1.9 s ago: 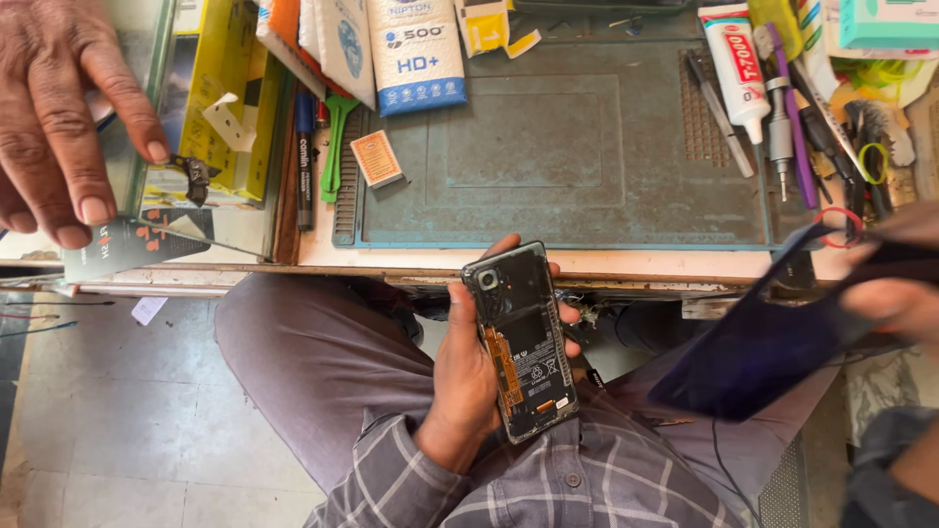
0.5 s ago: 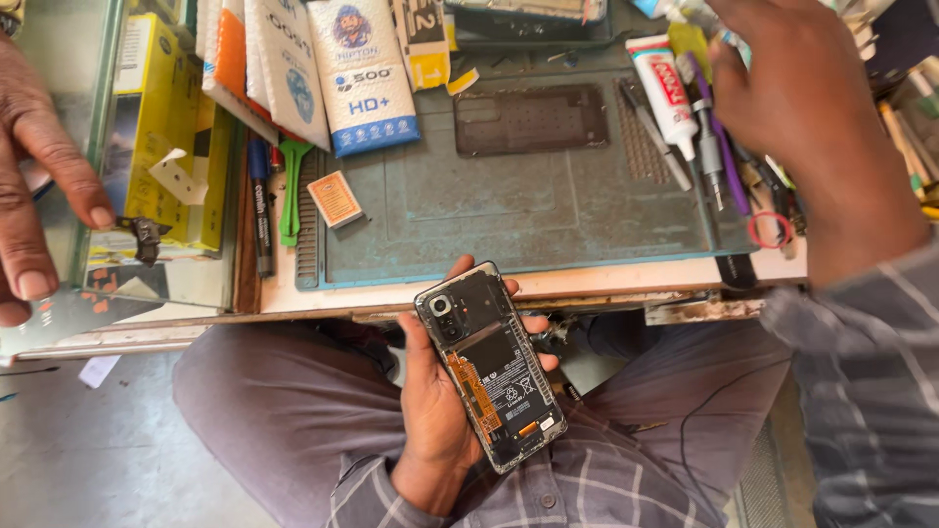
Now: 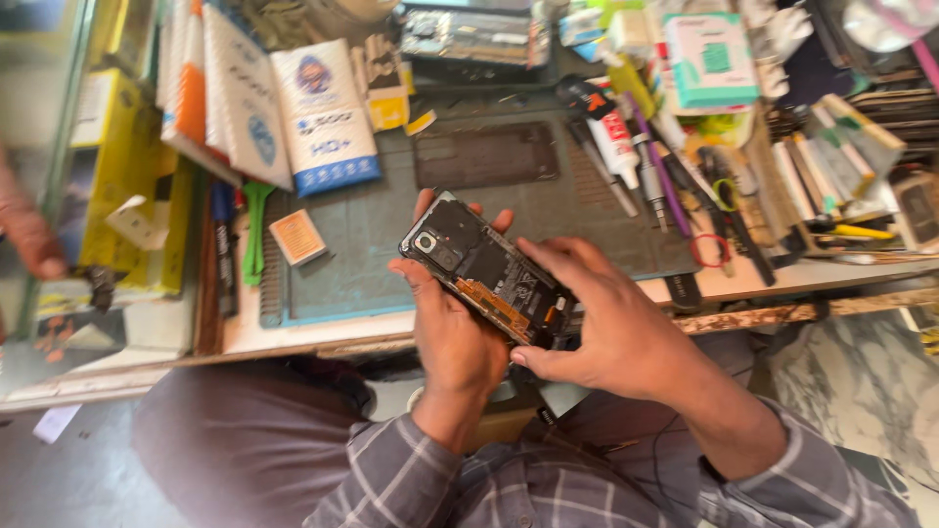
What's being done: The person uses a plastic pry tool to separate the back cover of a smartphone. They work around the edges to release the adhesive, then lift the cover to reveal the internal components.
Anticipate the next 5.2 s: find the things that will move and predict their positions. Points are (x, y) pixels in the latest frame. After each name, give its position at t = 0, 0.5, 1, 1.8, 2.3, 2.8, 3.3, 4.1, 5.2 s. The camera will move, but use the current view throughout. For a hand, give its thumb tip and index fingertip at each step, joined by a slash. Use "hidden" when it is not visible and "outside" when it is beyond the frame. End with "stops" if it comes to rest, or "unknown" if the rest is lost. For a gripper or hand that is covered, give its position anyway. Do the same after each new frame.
smartphone with exposed internals: (487, 274) (523, 229) (520, 238) stops
left hand: (388, 262)/(426, 192) (470, 289)/(422, 206) (469, 293)/(440, 230) (430, 232)/(423, 200) (438, 234)/(431, 199) (426, 229)/(426, 201) (428, 224)/(428, 210) (441, 257)/(444, 205) (461, 291)/(445, 209)
right hand: (520, 364)/(523, 240) (572, 278)/(552, 175) (572, 282)/(550, 182) (668, 191)/(678, 161) (669, 184)/(679, 153) (651, 192)/(657, 163) (576, 264)/(586, 190) (749, 213)/(754, 187) (694, 163)/(703, 157)

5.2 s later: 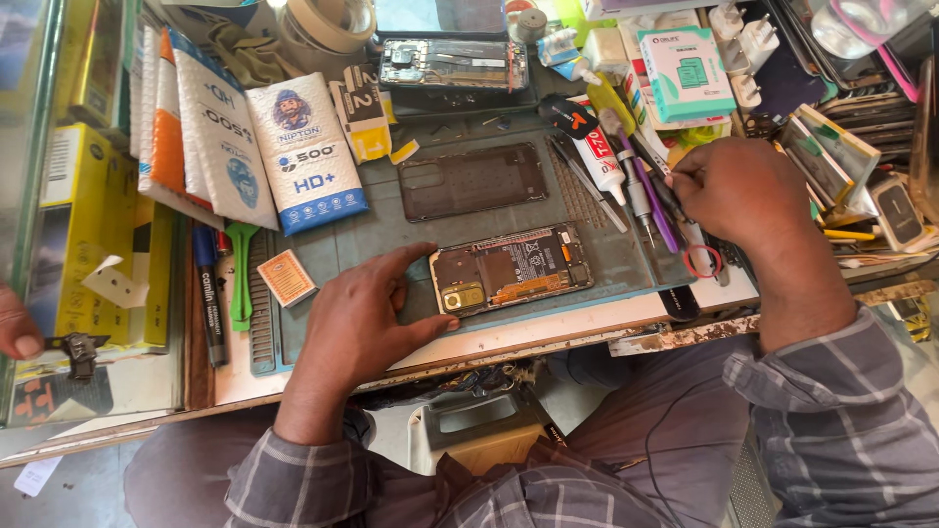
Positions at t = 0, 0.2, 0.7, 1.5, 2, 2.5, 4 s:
thin metal pry tool: (668, 170) (667, 168) (793, 129) (595, 325) (500, 365) (486, 371) (453, 392)
left hand: (451, 327)/(430, 243) (451, 328)/(429, 242) (450, 328)/(428, 241) (425, 325)/(430, 245) (416, 319)/(418, 249) stops
right hand: (675, 183)/(683, 176) (672, 183)/(691, 169) (753, 145)/(774, 116) (572, 330)/(577, 305) (482, 359)/(487, 346) (475, 361)/(478, 350) (442, 357)/(455, 356)

